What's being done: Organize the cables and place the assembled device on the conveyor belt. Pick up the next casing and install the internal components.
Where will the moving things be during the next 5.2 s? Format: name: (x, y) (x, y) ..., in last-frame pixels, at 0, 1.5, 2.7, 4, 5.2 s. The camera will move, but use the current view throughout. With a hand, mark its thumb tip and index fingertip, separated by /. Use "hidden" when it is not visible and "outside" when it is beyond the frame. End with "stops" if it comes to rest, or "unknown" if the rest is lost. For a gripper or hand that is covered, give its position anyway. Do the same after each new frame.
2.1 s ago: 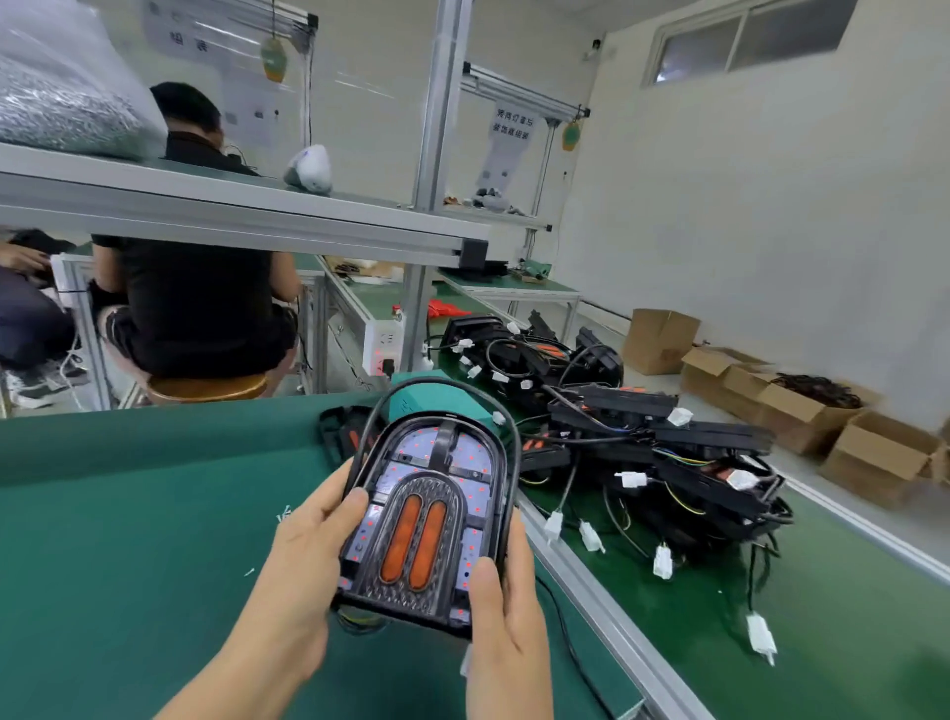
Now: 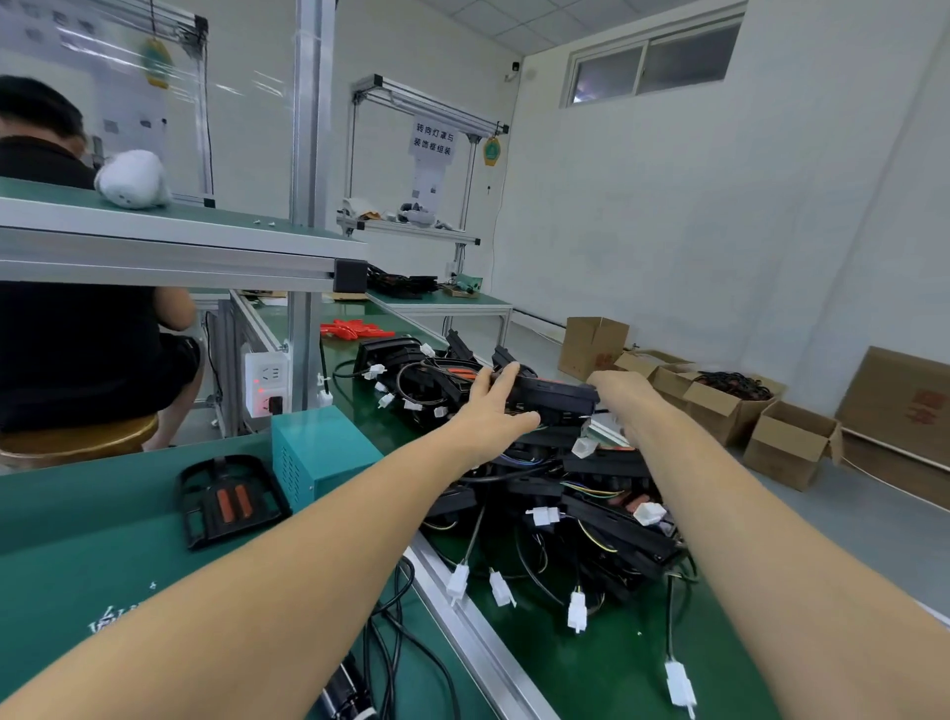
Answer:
assembled black tail light: (552, 399) (535, 386) hidden hidden hidden
black insert with two orange reflectors: (232, 499) (232, 499) (232, 499) (232, 499) (211, 491)
left hand: (536, 412)/(517, 358) (487, 445)/(466, 416) outside outside outside
right hand: (595, 384)/(598, 390) (527, 385)/(556, 359) outside outside (150, 538)/(208, 486)

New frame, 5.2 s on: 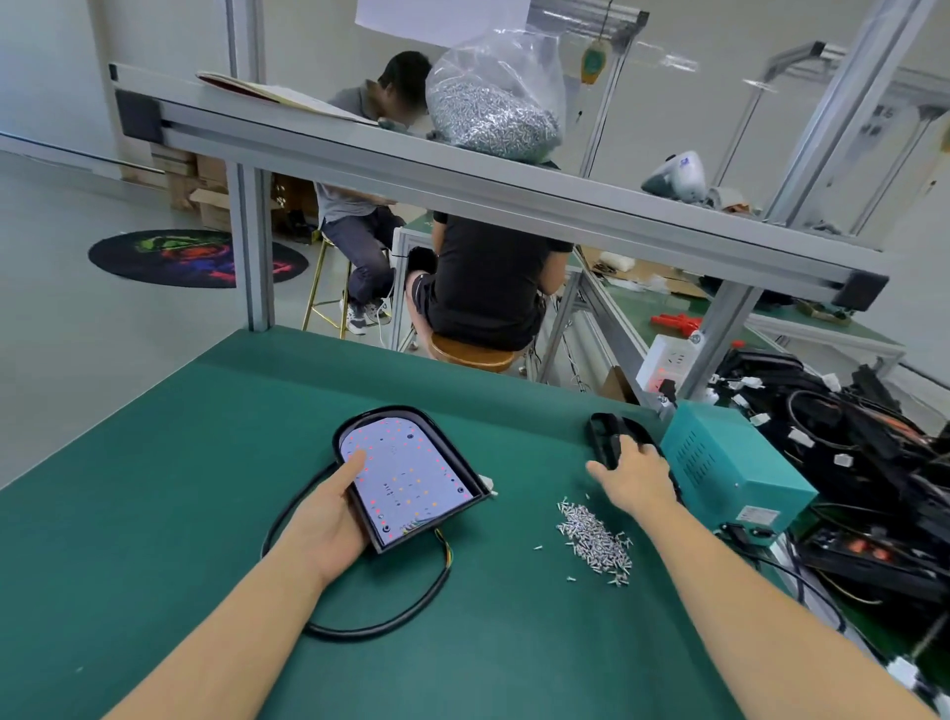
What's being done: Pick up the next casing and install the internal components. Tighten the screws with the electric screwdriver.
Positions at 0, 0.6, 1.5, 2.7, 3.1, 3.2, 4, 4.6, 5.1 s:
black casing with LED board and cable: (408, 475) (408, 474) (388, 465) (452, 522) (445, 536) (448, 538) stops
black insert with two orange reflectors: (623, 442) (619, 443) (401, 475) (463, 526) (452, 538) (455, 538) (465, 548) stops
blue and black electric screwdriver: (730, 618) (730, 618) (730, 618) (730, 618) (730, 618) (730, 618) (712, 593) (713, 597) (729, 600)
left hand: (368, 453)/(399, 454) (365, 453)/(398, 454) (325, 437)/(394, 441) (369, 435)/(397, 451) (419, 457)/(420, 447) (432, 459)/(432, 444) (570, 572)/(570, 565) (545, 578)/(564, 562) (636, 547)/(662, 542)
right hand: (590, 460)/(625, 438) (598, 467)/(642, 453) (361, 523)/(426, 466) (503, 523)/(478, 529) (495, 502)/(480, 500) (492, 501)/(481, 498) (697, 597)/(729, 580) (699, 608)/(728, 588) (712, 624)/(740, 624)

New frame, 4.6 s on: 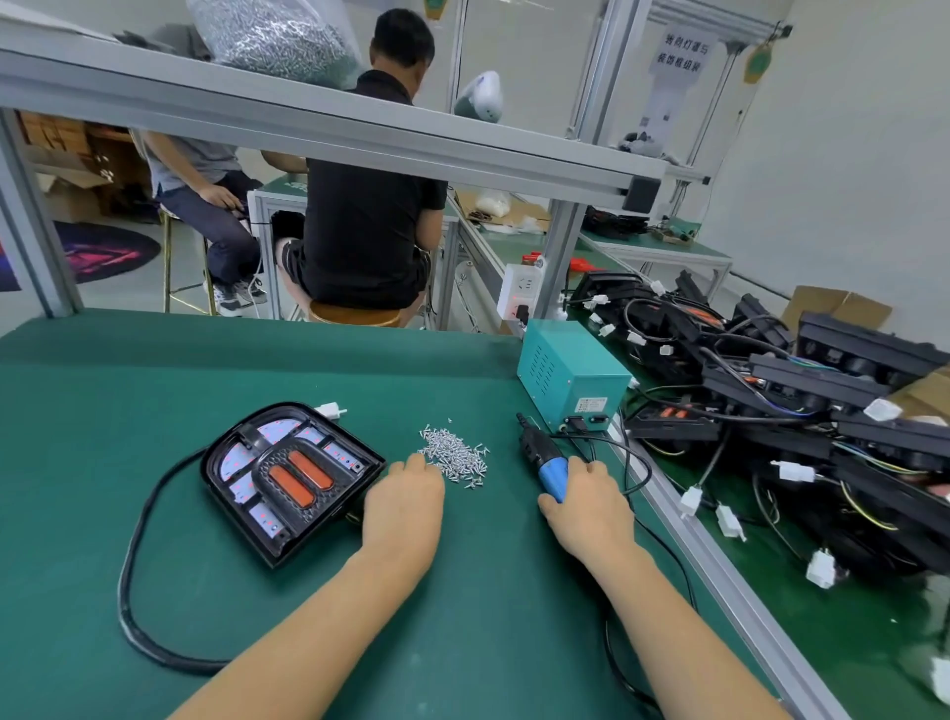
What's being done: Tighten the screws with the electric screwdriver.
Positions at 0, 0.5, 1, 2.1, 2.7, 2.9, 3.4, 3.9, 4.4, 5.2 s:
black casing with LED board and cable: (291, 478) (291, 478) (291, 478) (291, 478) (291, 478) (291, 478) (291, 478) (323, 482) (324, 482) (327, 471)
black insert with two orange reflectors: (297, 478) (297, 478) (297, 478) (297, 478) (297, 478) (297, 478) (297, 478) (327, 485) (329, 486) (339, 476)
blue and black electric screwdriver: (557, 478) (568, 477) (571, 368) (470, 298) (458, 316) (421, 322) (417, 334) (394, 331) (379, 333) (358, 322)
small silver screw: hidden hidden hidden (303, 416) (284, 409) (263, 403) (263, 402) (257, 418) (259, 422) hidden
left hand: (404, 496)/(424, 479) (467, 444)/(490, 436) (354, 395)/(362, 384) (299, 429)/(313, 418) (281, 419)/(289, 405) (259, 410)/(273, 398) (257, 406)/(271, 399) (243, 445)/(227, 448) (229, 441)/(245, 440) (243, 426)/(242, 415)
right hand: (544, 489)/(568, 468) (554, 499)/(576, 493) (542, 334)/(555, 313) (446, 258)/(472, 239) (434, 281)/(468, 256) (394, 299)/(434, 253) (388, 312)/(430, 279) (362, 321)/(398, 288) (349, 325)/(381, 291) (330, 317)/(355, 276)

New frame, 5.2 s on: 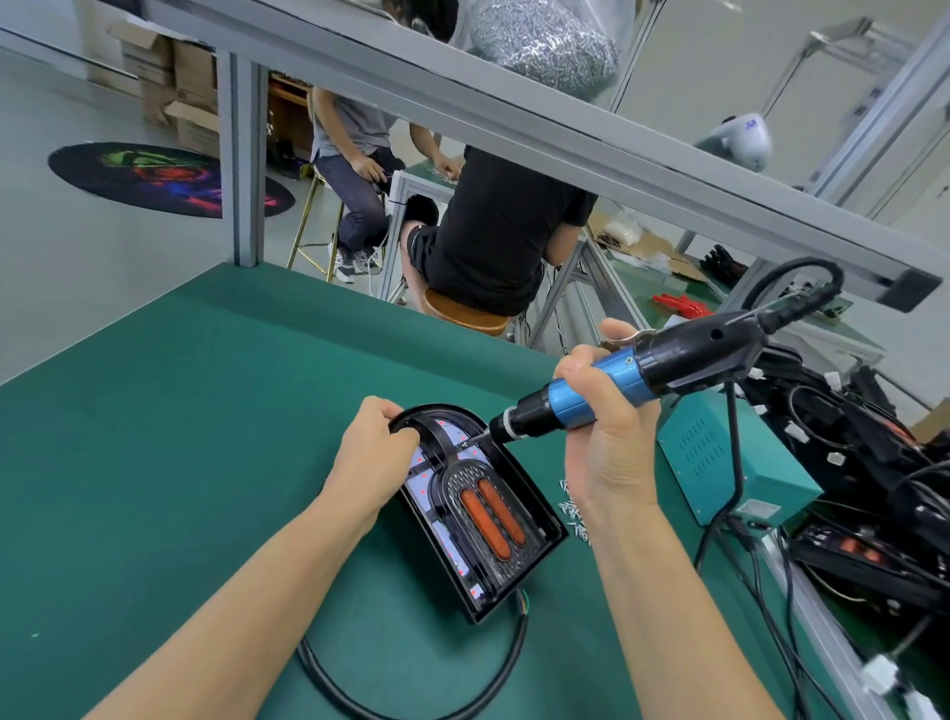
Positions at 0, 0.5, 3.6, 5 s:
black casing with LED board and cable: (475, 505) (471, 507) (507, 528) (507, 528)
black insert with two orange reflectors: (488, 515) (484, 515) (509, 526) (509, 526)
blue and black electric screwdriver: (609, 386) (600, 383) outside (867, 566)
left hand: (405, 432)/(407, 421) (400, 439)/(405, 424) (611, 507)/(612, 507) (500, 474)/(513, 469)
right hand: (560, 363)/(598, 325) (555, 358)/(593, 348) (908, 588)/outside (807, 492)/(882, 484)

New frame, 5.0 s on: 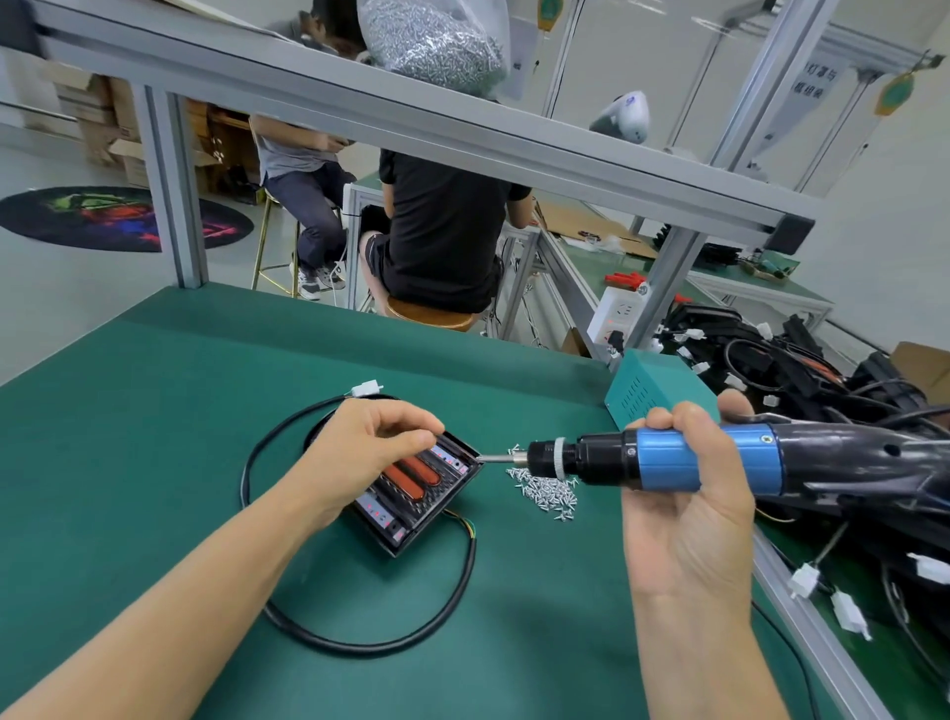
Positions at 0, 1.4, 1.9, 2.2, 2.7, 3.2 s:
blue and black electric screwdriver: (715, 459) (638, 425) (695, 449) (733, 465) (804, 495) (657, 421)
small silver screw: hidden hidden hidden hidden (523, 459) (417, 444)
left hand: (431, 441)/(441, 434) (447, 429)/(458, 435) (524, 487)/(546, 510) (513, 494)/(541, 510) (522, 467)/(518, 453) (413, 459)/(423, 442)
right hand: (667, 406)/(722, 389) (590, 386)/(635, 376) unknown

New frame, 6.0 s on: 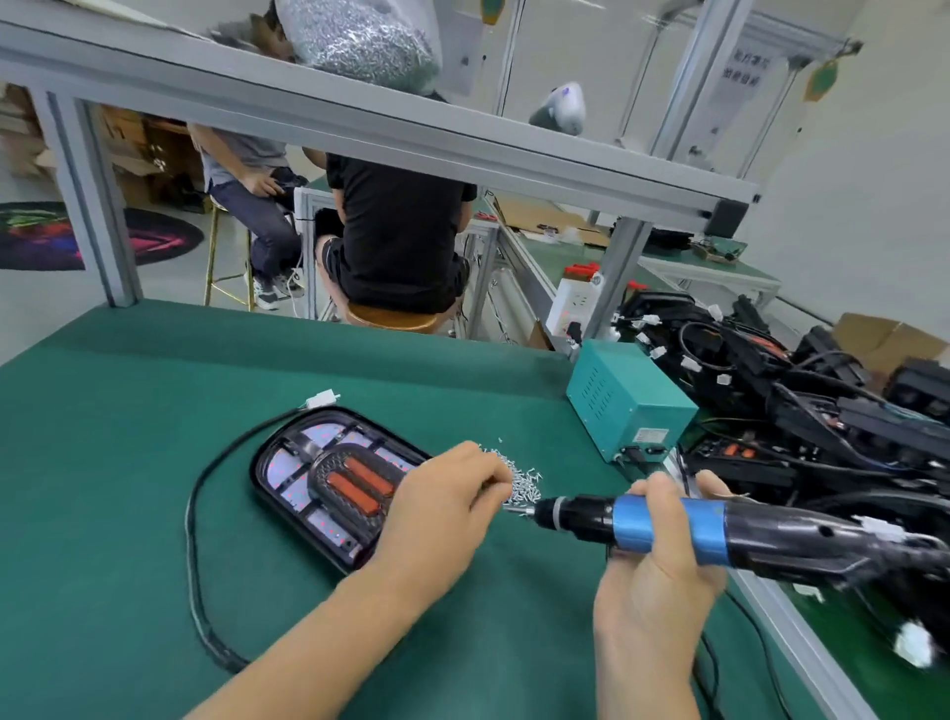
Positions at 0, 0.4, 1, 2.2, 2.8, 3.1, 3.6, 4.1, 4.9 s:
blue and black electric screwdriver: hidden (728, 535) (723, 517) (721, 497) (742, 492) (746, 485) (750, 486) (746, 483) (722, 445)
small silver screw: hidden hidden hidden (548, 503) (543, 492) (542, 482) (538, 478) (542, 486) (500, 465)
left hand: (504, 482)/(505, 489) (508, 504)/(516, 510) (526, 503)/(529, 508) (544, 506)/(554, 501) (538, 499)/(550, 493) (538, 490)/(551, 476) (530, 491)/(540, 483) (533, 491)/(543, 489) (365, 445)/(378, 440)

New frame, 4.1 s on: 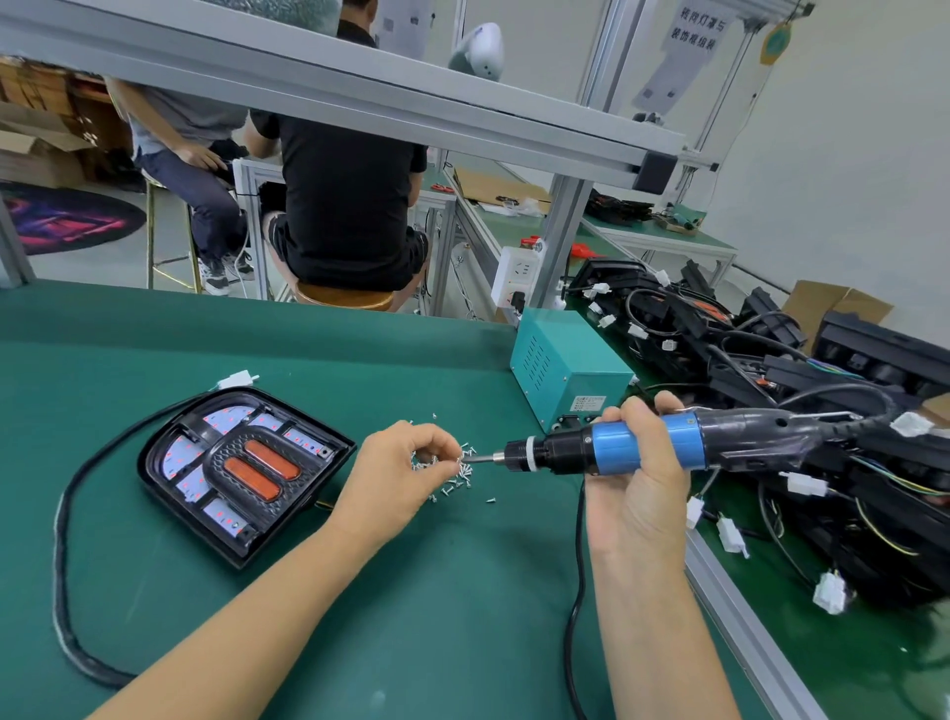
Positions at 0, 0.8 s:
blue and black electric screwdriver: (658, 444) (618, 405)
small silver screw: (462, 460) (388, 439)
left hand: (454, 466)/(461, 463) (249, 426)/(264, 419)
right hand: (614, 400)/(657, 393) (571, 357)/(617, 335)

